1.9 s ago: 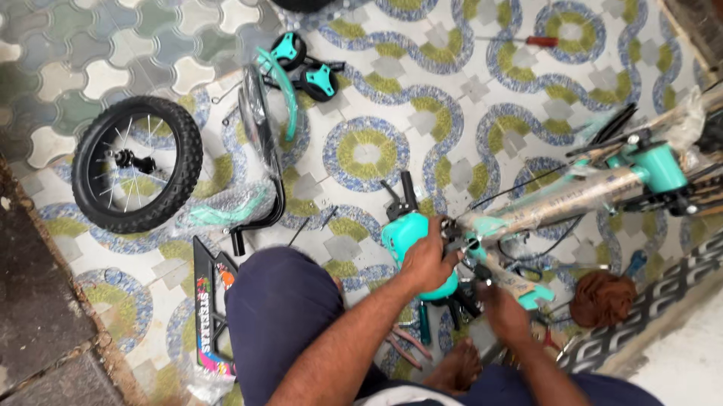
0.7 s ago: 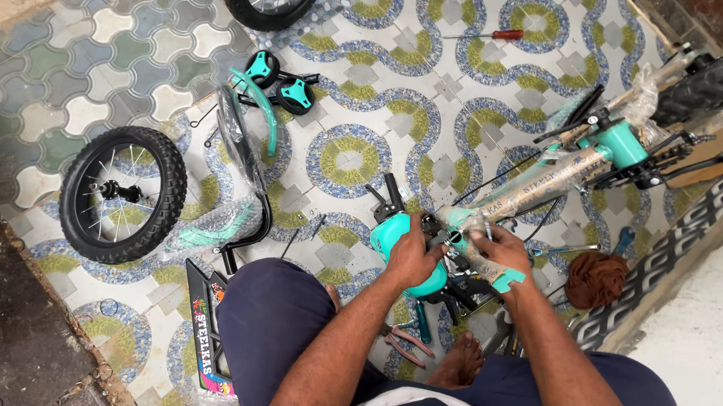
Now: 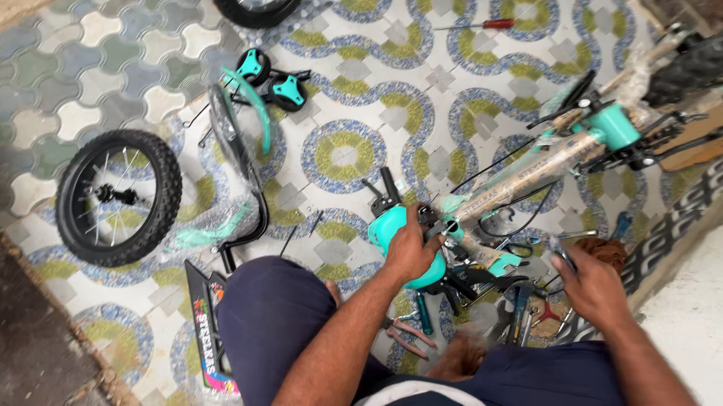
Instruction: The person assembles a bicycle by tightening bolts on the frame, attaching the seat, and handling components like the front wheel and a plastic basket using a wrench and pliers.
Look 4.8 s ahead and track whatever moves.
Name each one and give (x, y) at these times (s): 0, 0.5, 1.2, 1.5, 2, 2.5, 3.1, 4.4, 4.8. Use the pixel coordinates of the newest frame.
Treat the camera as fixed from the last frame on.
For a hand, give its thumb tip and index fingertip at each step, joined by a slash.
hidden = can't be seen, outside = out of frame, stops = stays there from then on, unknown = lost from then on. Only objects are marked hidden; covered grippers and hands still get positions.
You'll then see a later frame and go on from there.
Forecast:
black brake caliper with cable: (430, 223) (426, 224) (425, 223) (426, 221) (425, 221) (425, 223) (425, 229) (399, 221) (398, 218)
small silver and blue wrench: (564, 256) (465, 212) (459, 212) (455, 213) (453, 220) (451, 224) (457, 264) (400, 326) (398, 314)
left hand: (442, 240)/(417, 204) (436, 241)/(415, 205) (436, 242)/(415, 205) (437, 239)/(417, 206) (436, 240)/(417, 207) (436, 241)/(416, 207) (433, 245)/(420, 212) (404, 207)/(404, 203) (410, 223)/(405, 215)
right hand: (568, 261)/(574, 257) (453, 218)/(460, 227) (460, 222)/(454, 201) (463, 225)/(452, 199) (458, 225)/(452, 212) (459, 218)/(451, 210) (458, 275)/(468, 262) (398, 339)/(404, 338) (405, 292)/(431, 263)

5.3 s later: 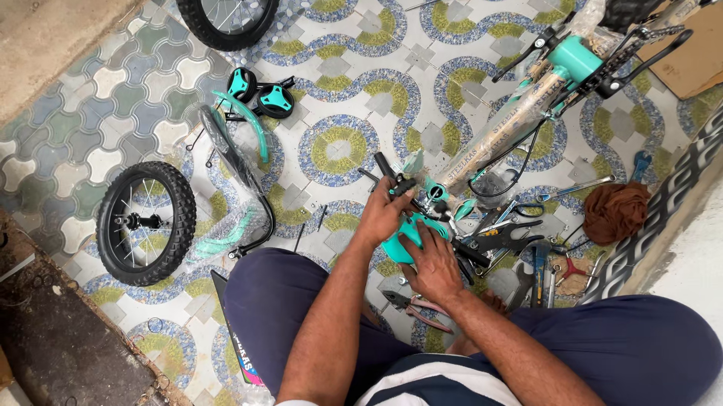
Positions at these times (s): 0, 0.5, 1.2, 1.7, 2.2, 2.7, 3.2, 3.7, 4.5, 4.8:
black brake caliper with cable: (402, 188) (395, 201) (356, 233) (329, 220) (333, 210) (347, 212) (366, 223) (363, 226) (348, 221) (349, 212)
left hand: (411, 193)/(403, 189) (398, 211)/(397, 196) (366, 238)/(361, 212) (342, 209)/(332, 205) (341, 207)/(330, 206) (357, 221)/(349, 200) (356, 228)/(368, 221) (358, 237)/(358, 231) (326, 207)/(350, 217) (330, 206)/(353, 211)
right hand: (403, 266)/(402, 236) (403, 267)/(399, 236) (381, 245)/(378, 230) (415, 274)/(412, 265) (378, 275)/(384, 270) (388, 209)/(387, 203) (344, 187)/(338, 181) (336, 203)/(346, 190) (410, 274)/(408, 269) (400, 288)/(396, 282)

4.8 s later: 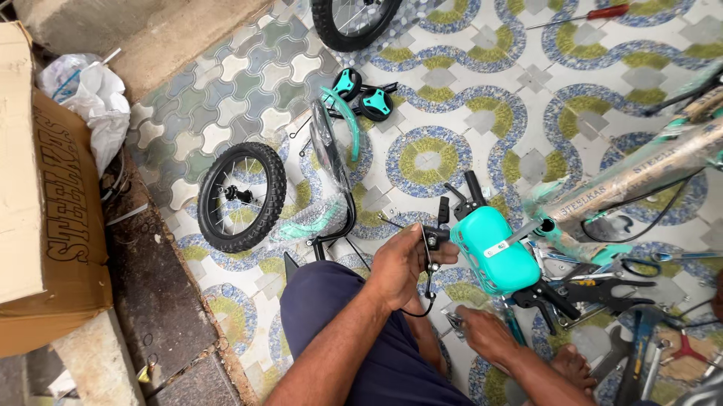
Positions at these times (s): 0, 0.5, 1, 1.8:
black brake caliper with cable: (434, 238) (457, 251) stops
small silver and blue wrench: hidden (456, 277) (456, 280) (480, 269)
left hand: (415, 227)/(437, 237) (449, 238)/(470, 237) (451, 238)/(474, 244) (451, 235)/(472, 234)
right hand: (464, 325)/(461, 317) (474, 271)/(457, 252) (470, 271)/(462, 255) (497, 278)/(501, 268)

